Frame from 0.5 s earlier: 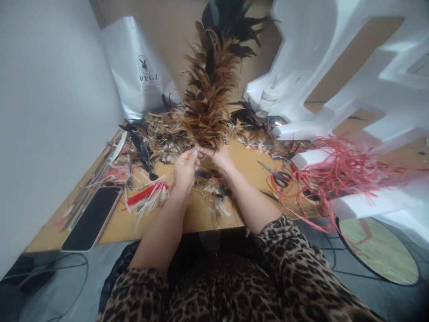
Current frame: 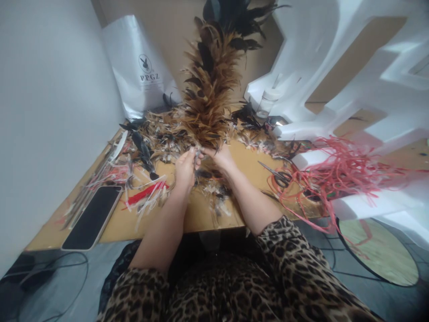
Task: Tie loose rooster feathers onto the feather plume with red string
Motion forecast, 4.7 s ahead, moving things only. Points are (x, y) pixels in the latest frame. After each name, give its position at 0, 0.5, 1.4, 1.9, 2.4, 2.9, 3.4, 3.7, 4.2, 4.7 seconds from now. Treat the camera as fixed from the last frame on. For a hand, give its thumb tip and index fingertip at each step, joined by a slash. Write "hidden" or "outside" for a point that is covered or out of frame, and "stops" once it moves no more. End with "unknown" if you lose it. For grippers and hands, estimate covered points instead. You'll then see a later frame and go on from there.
brown and black feather plume: (213, 76) (215, 78) (232, 96) (261, 104) (220, 67) (208, 71) (215, 80) (216, 79) (238, 81) (231, 73)
red tying string: hidden hidden (197, 150) (205, 147) (220, 164) (203, 150) (201, 150) (203, 150) (181, 135) (181, 137)
left hand: (196, 148)/(200, 152) (200, 151)/(201, 150) (197, 155)/(199, 148) (208, 159)/(211, 153) (199, 149)/(198, 151) (198, 150)/(197, 153) (200, 151)/(195, 152) (203, 152)/(199, 152) (204, 154)/(200, 148) (207, 155)/(202, 145)
right hand: (197, 147)/(202, 148) (199, 148)/(203, 147) (200, 156)/(201, 161) (185, 118)/(191, 119) (224, 156)/(222, 156) (198, 151)/(203, 156) (203, 150)/(205, 155) (204, 150)/(206, 154) (203, 151)/(206, 155) (205, 146)/(208, 152)

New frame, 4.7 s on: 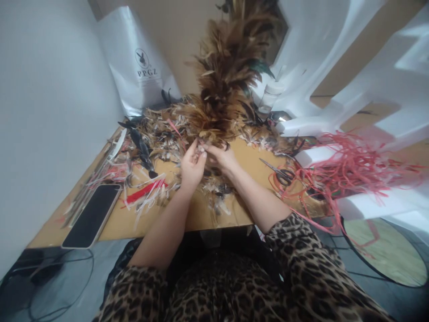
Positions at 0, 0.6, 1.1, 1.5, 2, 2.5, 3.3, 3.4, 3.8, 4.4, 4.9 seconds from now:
brown and black feather plume: (229, 64) (219, 66) (205, 66) (171, 70) (159, 77) (161, 79) (202, 77) (201, 77) (213, 80) (192, 75) (213, 79)
red tying string: (178, 134) (197, 144) (201, 146) (196, 140) (193, 147) (193, 149) (207, 154) (207, 154) (210, 151) hidden hidden
small tuft of brown feathers: hidden hidden hidden hidden (205, 163) (204, 166) (211, 151) (211, 150) (210, 146) (200, 144) (205, 144)
left hand: (206, 153)/(201, 142) (200, 150)/(196, 145) (202, 149)/(202, 145) (183, 142)/(182, 142) (181, 142)/(179, 143) (180, 142)/(179, 142) (195, 147)/(195, 144) (193, 147)/(195, 145) (199, 149)/(199, 144) (196, 148)/(195, 143) (201, 150)/(201, 146)
right hand: (202, 144)/(206, 150) (198, 146)/(199, 150) (199, 147)/(200, 148) (208, 141)/(207, 137) (200, 163)/(203, 164) (204, 168)/(205, 170) (207, 144)/(208, 150) unknown

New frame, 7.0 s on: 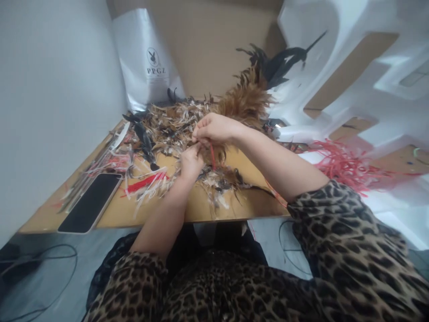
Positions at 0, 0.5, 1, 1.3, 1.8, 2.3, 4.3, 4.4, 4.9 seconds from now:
brown and black feather plume: (245, 100) (252, 95) (231, 72) (227, 71) (226, 79) (244, 84) (209, 66) (208, 66) (203, 63)
red tying string: (212, 156) (179, 112) (179, 123) (179, 124) (183, 128) (184, 128) (218, 144) stops
small tuft of tan feathers: hidden hidden hidden hidden hidden hidden (257, 131) (256, 131) (255, 120)
right hand: (194, 136)/(196, 139) (200, 82)/(192, 97) (213, 147)/(211, 147) (206, 145)/(209, 151) (204, 145)/(204, 150) (205, 141)/(203, 148) unknown

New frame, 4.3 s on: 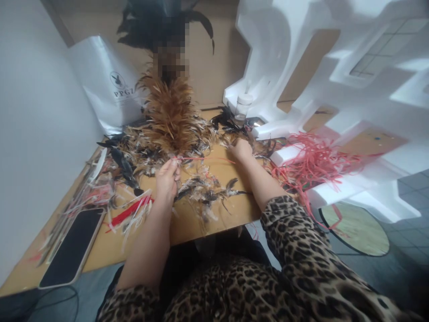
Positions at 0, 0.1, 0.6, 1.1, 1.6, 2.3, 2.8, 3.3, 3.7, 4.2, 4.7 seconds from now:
brown and black feather plume: (169, 89) (168, 90) (162, 87) (159, 93) (157, 93) (171, 95) (176, 96) (181, 97) (178, 99) (175, 99) (170, 104)
red tying string: (196, 159) (196, 159) (195, 159) (224, 171) (226, 172) (225, 169) (225, 169) (221, 168) (222, 170) (216, 169) (219, 171)
small tuft of tan feathers: (230, 141) (229, 141) (218, 140) (180, 159) (174, 159) (175, 154) (174, 154) hidden hidden hidden hidden

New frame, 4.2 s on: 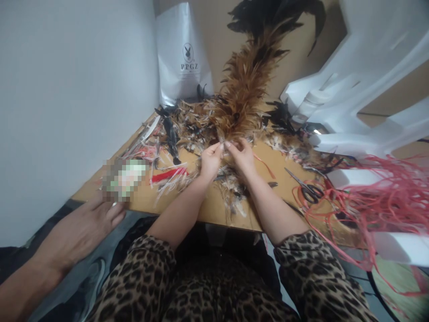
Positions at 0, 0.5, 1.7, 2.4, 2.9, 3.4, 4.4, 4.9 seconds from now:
brown and black feather plume: (248, 73) (241, 78) (274, 81) (262, 79) (265, 79) (268, 75) (281, 82) (265, 83)
left hand: (225, 143)/(226, 147) (224, 142)/(226, 148) (227, 149)/(230, 144) (234, 148)/(236, 149) (226, 147)/(228, 142) (225, 147)/(227, 138) (226, 147)/(230, 138) (231, 144)/(234, 145)
right hand: (227, 142)/(231, 141) (229, 145)/(226, 144) (226, 143)/(224, 145) (231, 146)/(233, 148) (227, 144)/(229, 151) (226, 143)/(228, 152) (230, 139)/(228, 140) (231, 142)/(235, 145)

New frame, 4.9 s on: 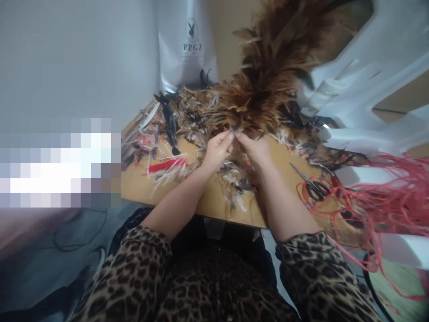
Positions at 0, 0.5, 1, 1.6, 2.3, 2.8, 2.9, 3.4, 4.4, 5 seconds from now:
brown and black feather plume: (278, 61) (272, 52) (266, 47) (249, 44) (243, 46) (246, 52) (252, 52) (263, 54) (252, 48) (280, 69)
red tying string: hidden hidden (230, 132) (245, 140) (248, 143) (265, 158) (269, 162) (290, 180) (227, 137) (227, 135)
small tuft of brown feathers with pale ends: hidden hidden hidden (315, 154) (334, 115) (241, 127) (239, 128) (241, 128) hidden hidden
left hand: (235, 133)/(238, 135) (233, 133)/(232, 137) (230, 132)/(228, 138) (227, 131)/(224, 133) (225, 131)/(223, 133) (226, 132)/(225, 136) (227, 133)/(226, 136) (233, 134)/(231, 138) (226, 131)/(225, 140) (223, 142)/(230, 136)
right hand: (235, 131)/(238, 136) (232, 132)/(232, 138) (233, 135)/(232, 141) (318, 149)/(318, 154) (322, 126)/(329, 133) (235, 129)/(237, 128) (233, 129)/(234, 128) (235, 131)/(234, 130) (230, 137)/(228, 146) (228, 136)/(227, 146)

